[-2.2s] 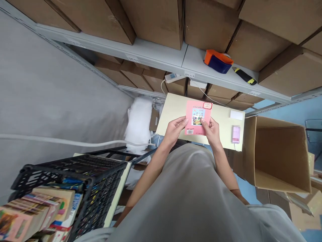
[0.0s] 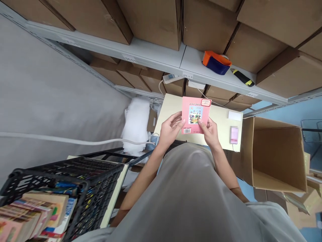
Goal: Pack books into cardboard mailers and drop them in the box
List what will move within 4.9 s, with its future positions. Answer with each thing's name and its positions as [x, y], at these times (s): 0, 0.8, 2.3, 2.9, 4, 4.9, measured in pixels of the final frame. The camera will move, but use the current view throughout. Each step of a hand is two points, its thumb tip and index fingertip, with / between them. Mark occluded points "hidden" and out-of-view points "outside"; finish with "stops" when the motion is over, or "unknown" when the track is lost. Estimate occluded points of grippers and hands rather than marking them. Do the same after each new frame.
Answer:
small pink picture book: [195, 116] [194, 108] [189, 118] [187, 119] [194, 115] [172, 120]
left hand: [185, 120]/[184, 114] [195, 122]/[195, 118] [178, 118]/[180, 115] [176, 114]/[179, 117] [190, 124]/[192, 118] [177, 118]/[180, 119]
right hand: [198, 119]/[195, 116] [189, 121]/[190, 112] [200, 119]/[196, 115] [199, 118]/[195, 126] [192, 118]/[188, 115] [172, 133]/[171, 123]

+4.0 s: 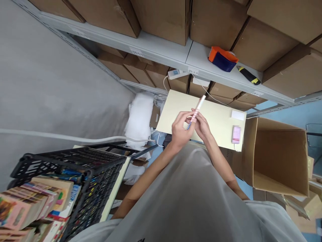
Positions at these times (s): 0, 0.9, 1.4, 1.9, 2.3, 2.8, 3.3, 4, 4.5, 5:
small pink picture book: [197, 111] [176, 115] [176, 111] [175, 103] stops
left hand: [193, 119]/[195, 113] [180, 113]/[183, 115] [172, 113]/[170, 112] [169, 106]/[167, 103] [155, 131]/[155, 130] [148, 154]/[148, 150] [156, 162]/[156, 157] [182, 158]/[182, 153] [180, 154]/[180, 150] [180, 150]/[179, 147]
right hand: [195, 114]/[192, 111] [175, 127]/[174, 117] [178, 113]/[179, 112] [178, 107]/[179, 107] [174, 127]/[176, 128] [159, 147]/[163, 147] [167, 155]/[171, 155] [191, 150]/[191, 150] [189, 147]/[189, 148] unknown

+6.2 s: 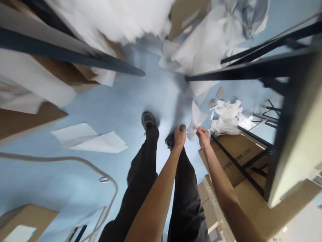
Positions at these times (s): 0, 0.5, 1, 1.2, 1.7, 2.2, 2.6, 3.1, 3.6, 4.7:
white foam wrapping sheet: [196, 120] outside hidden outside [318, 153] [292, 142] outside [298, 134] stops

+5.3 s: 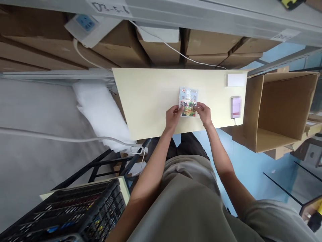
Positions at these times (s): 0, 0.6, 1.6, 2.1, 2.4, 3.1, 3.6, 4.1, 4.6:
small pink picture book: [188, 102] [197, 101] [181, 102] [181, 102] [181, 102] [181, 102] [185, 105] [178, 109] [178, 110]
white foam wrapping sheet: [180, 101] [180, 101] [175, 103] [180, 97] [185, 100] [183, 101] [187, 103] [177, 107] [177, 108]
left hand: [184, 105]/[182, 109] [190, 107]/[189, 109] [153, 107]/[145, 104] [188, 103]/[185, 98] [195, 104]/[195, 99] [174, 104]/[170, 103] [180, 104]/[175, 104] [175, 109]/[176, 106] [175, 111]/[174, 109]
right hand: [193, 105]/[193, 103] [203, 104]/[201, 102] [199, 104]/[197, 105] [191, 104]/[190, 106] [201, 100]/[198, 102] [187, 111]/[182, 104] [187, 110]/[184, 105] [186, 105]/[186, 102] [185, 108]/[184, 106]

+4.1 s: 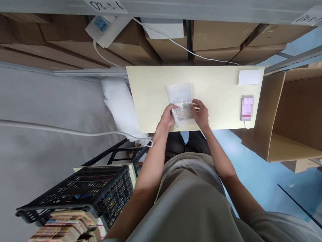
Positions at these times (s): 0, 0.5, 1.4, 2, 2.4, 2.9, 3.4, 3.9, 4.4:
small pink picture book: [181, 107] [180, 109] [142, 84] [142, 90] stops
white foam wrapping sheet: [181, 105] [180, 107] [140, 82] [142, 89] stops
left hand: [177, 107]/[180, 104] [177, 110]/[177, 107] [139, 89]/[129, 88] [105, 105]/[99, 107] [28, 214]/[42, 211] outside outside outside outside
right hand: [189, 103]/[191, 100] [187, 106]/[188, 105] [152, 88]/[151, 85] [146, 92]/[148, 86] [99, 150]/[109, 141] outside/[74, 240] outside outside outside

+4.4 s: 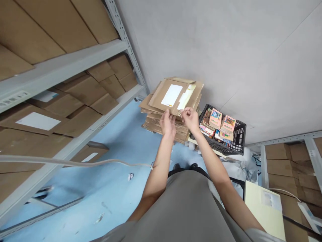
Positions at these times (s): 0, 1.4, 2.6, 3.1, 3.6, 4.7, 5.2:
brown cardboard mailer with white label: [173, 96] [282, 237] outside [267, 237] [266, 240] [267, 231] [276, 239]
left hand: [169, 110]/[168, 112] [287, 217]/[284, 213] [286, 231]/[287, 232] [276, 240]/[277, 237] [272, 235]/[282, 234] [271, 217]/[270, 219] [277, 222]/[276, 224]
right hand: [180, 109]/[184, 113] outside outside outside outside outside outside

